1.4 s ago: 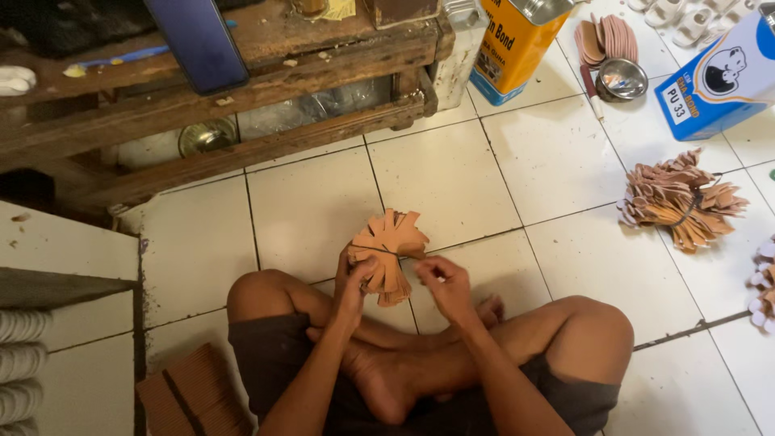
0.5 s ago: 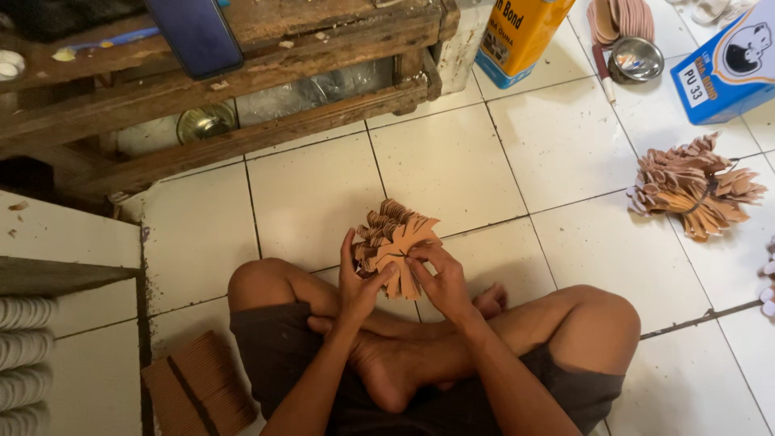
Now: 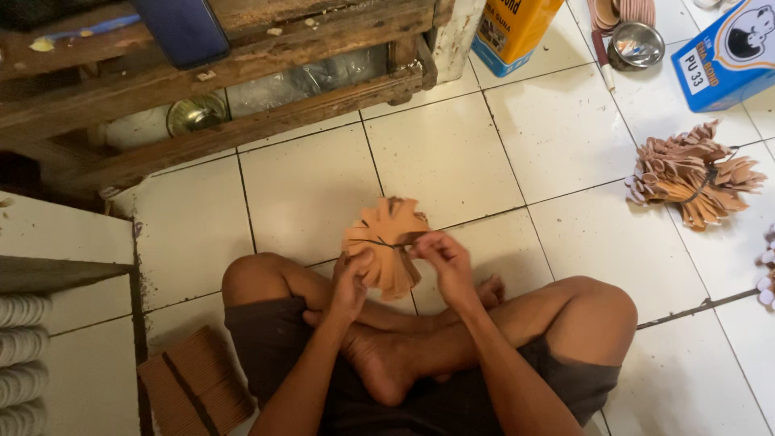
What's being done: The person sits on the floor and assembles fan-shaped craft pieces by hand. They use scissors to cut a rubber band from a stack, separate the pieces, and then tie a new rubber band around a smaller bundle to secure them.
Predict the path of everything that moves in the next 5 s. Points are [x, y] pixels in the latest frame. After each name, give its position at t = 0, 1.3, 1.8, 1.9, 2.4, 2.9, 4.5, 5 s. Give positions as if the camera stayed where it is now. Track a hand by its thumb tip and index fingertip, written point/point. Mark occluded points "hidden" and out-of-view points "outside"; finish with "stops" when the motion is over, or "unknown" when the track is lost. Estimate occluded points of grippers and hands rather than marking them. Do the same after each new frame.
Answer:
bundle of tan fan-shaped pieces: [386, 245] [399, 244] [397, 226] [404, 218] hidden hidden hidden [391, 213]
left hand: [368, 252]/[371, 239] [397, 254]/[369, 218] [394, 226]/[369, 196] [415, 215]/[394, 184] [607, 326]/[627, 298] [639, 387]/[669, 375] [480, 237]/[481, 233] [392, 214]/[392, 206]
right hand: [424, 247]/[420, 246] [412, 249]/[411, 239] [395, 256]/[402, 228] [395, 258]/[402, 236] [574, 327]/[594, 307] outside outside unknown

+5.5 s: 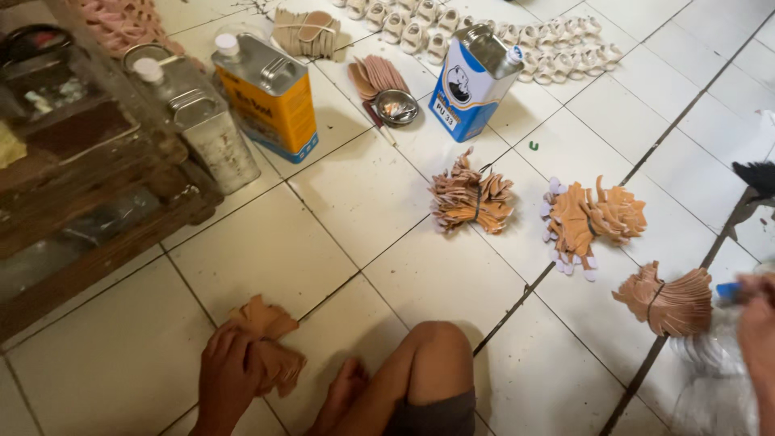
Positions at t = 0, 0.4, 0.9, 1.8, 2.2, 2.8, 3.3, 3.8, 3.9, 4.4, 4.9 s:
bundle of tan fan-shaped pieces: [264, 343] [250, 350] [239, 357] [249, 335] [250, 323] [253, 329] [255, 332] [255, 334] [258, 333] [265, 336] [233, 354]
black metal scissors: [532, 318] [314, 270] [239, 343] [324, 344] [286, 388] [285, 384] [292, 379] [341, 307] [335, 309] [338, 315] [338, 315]
left hand: [256, 343]/[252, 336] [237, 348]/[234, 328] [195, 325]/[210, 331] [289, 358]/[244, 339] [265, 339]/[243, 328] [256, 346]/[241, 338] [256, 348]/[243, 340] [257, 346]/[244, 336] [257, 343]/[240, 332] [207, 359]/[188, 350] [291, 390]/[295, 388]
right hand: [731, 298]/[715, 283] [374, 315]/[349, 303] [327, 378]/[295, 370] [328, 345]/[322, 349] [309, 358]/[297, 404] [306, 359]/[291, 414] [311, 362]/[305, 398] [345, 312]/[359, 305] [335, 315]/[348, 303] [280, 351]/[288, 339] [260, 354]/[245, 328]

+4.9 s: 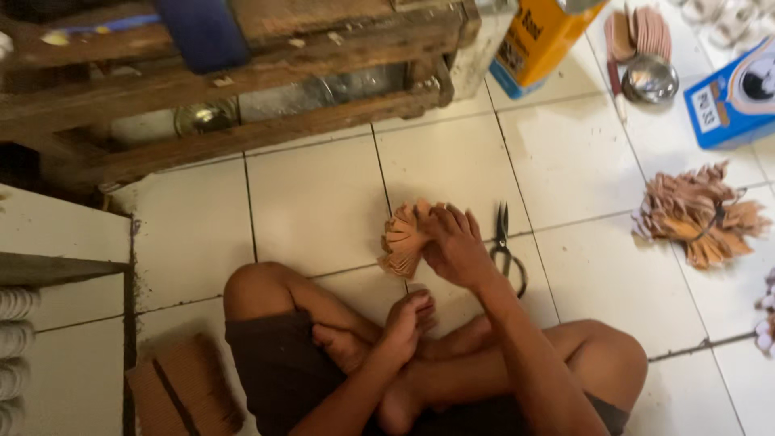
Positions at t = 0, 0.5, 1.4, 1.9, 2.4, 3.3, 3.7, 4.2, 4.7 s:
bundle of tan fan-shaped pieces: [409, 237] [411, 220] [412, 281] [413, 277] stops
left hand: [420, 294]/[422, 295] [402, 235]/[399, 230] [426, 288]/[387, 257] [422, 281]/[397, 257] [424, 282]/[409, 261] [422, 278]/[403, 257] stops
right hand: [429, 250]/[429, 221] [430, 235]/[440, 225] [435, 297]/[437, 287] [449, 288]/[452, 271] [438, 288]/[439, 276] [436, 286]/[438, 275] [439, 285]/[435, 269] stops

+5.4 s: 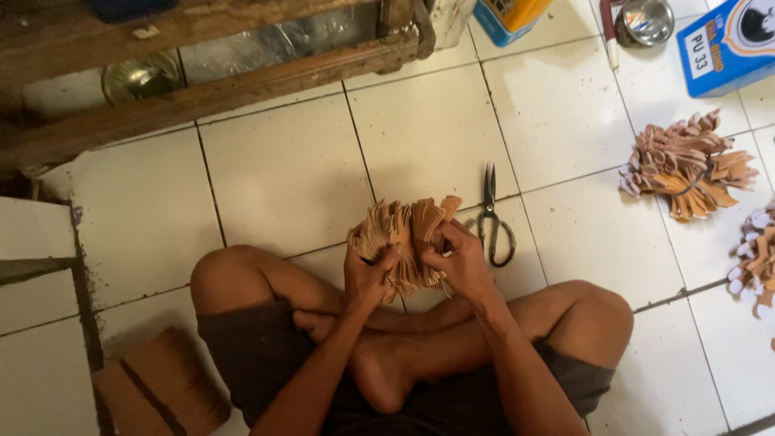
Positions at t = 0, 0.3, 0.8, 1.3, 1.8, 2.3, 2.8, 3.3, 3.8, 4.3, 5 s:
bundle of tan fan-shaped pieces: [400, 242] [394, 243] [362, 237] [369, 235] [385, 245] [386, 244] [391, 244] stops
small stack of tan fan-shaped pieces: hidden [436, 226] [456, 169] [420, 138] [426, 143] stops
left hand: [398, 246]/[379, 224] [396, 246]/[387, 228] [363, 241]/[361, 236] [369, 238]/[360, 224] [391, 247]/[378, 222] stops
right hand: [427, 248]/[429, 236] [433, 246]/[434, 237] [455, 187]/[454, 164] [441, 174]/[436, 156] [403, 262]/[410, 242] [419, 252]/[426, 238] [405, 256]/[408, 241] [421, 249]/[423, 242] [398, 258]/[406, 241] [408, 252]/[410, 244] [403, 255]/[407, 238]

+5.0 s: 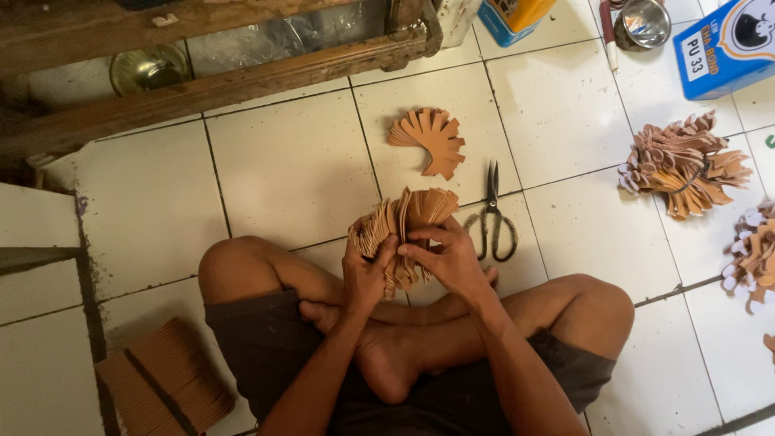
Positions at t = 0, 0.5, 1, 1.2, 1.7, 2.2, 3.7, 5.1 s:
bundle of tan fan-shaped pieces: [396, 236] [396, 238] [390, 241] [392, 239] [390, 240] [390, 241] [380, 251] [396, 239]
small stack of tan fan-shaped pieces: hidden hidden [433, 223] [433, 219] [429, 220] [429, 220] [427, 127] [428, 134]
left hand: [393, 238]/[377, 220] [397, 240]/[381, 220] [392, 237]/[379, 219] [391, 238]/[380, 220] [390, 234]/[382, 218] [387, 236]/[389, 225] [372, 241]/[379, 241] [396, 235]/[392, 236]
right hand: [407, 250]/[411, 234] [413, 249]/[415, 237] [424, 246]/[429, 213] [423, 248]/[420, 212] [420, 247]/[415, 233] [415, 251]/[411, 228] [423, 149]/[430, 121] [407, 249]/[402, 249]

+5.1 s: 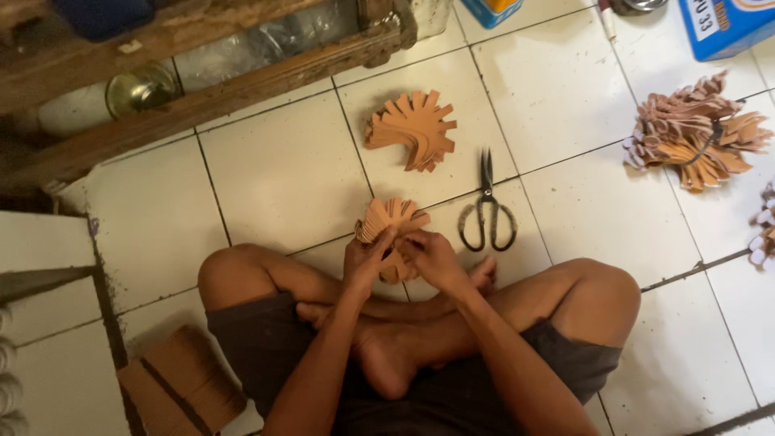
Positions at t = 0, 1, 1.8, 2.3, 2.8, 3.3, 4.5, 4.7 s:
bundle of tan fan-shaped pieces: [392, 235] [374, 241] [390, 260] [386, 259] [388, 250] [384, 241] [378, 232] [369, 231]
left hand: [391, 231]/[390, 232] [379, 268]/[379, 264] [391, 254]/[390, 258] [383, 252]/[383, 264] [382, 252]/[382, 250] [373, 242]/[369, 233] [376, 236]/[381, 228] [374, 240]/[376, 224]
right hand: [403, 244]/[399, 245] [389, 255]/[387, 249] [403, 246]/[405, 246] [392, 272]/[389, 264] [392, 259]/[387, 249] [389, 250]/[388, 241] [395, 245]/[396, 245] [393, 241]/[397, 239]

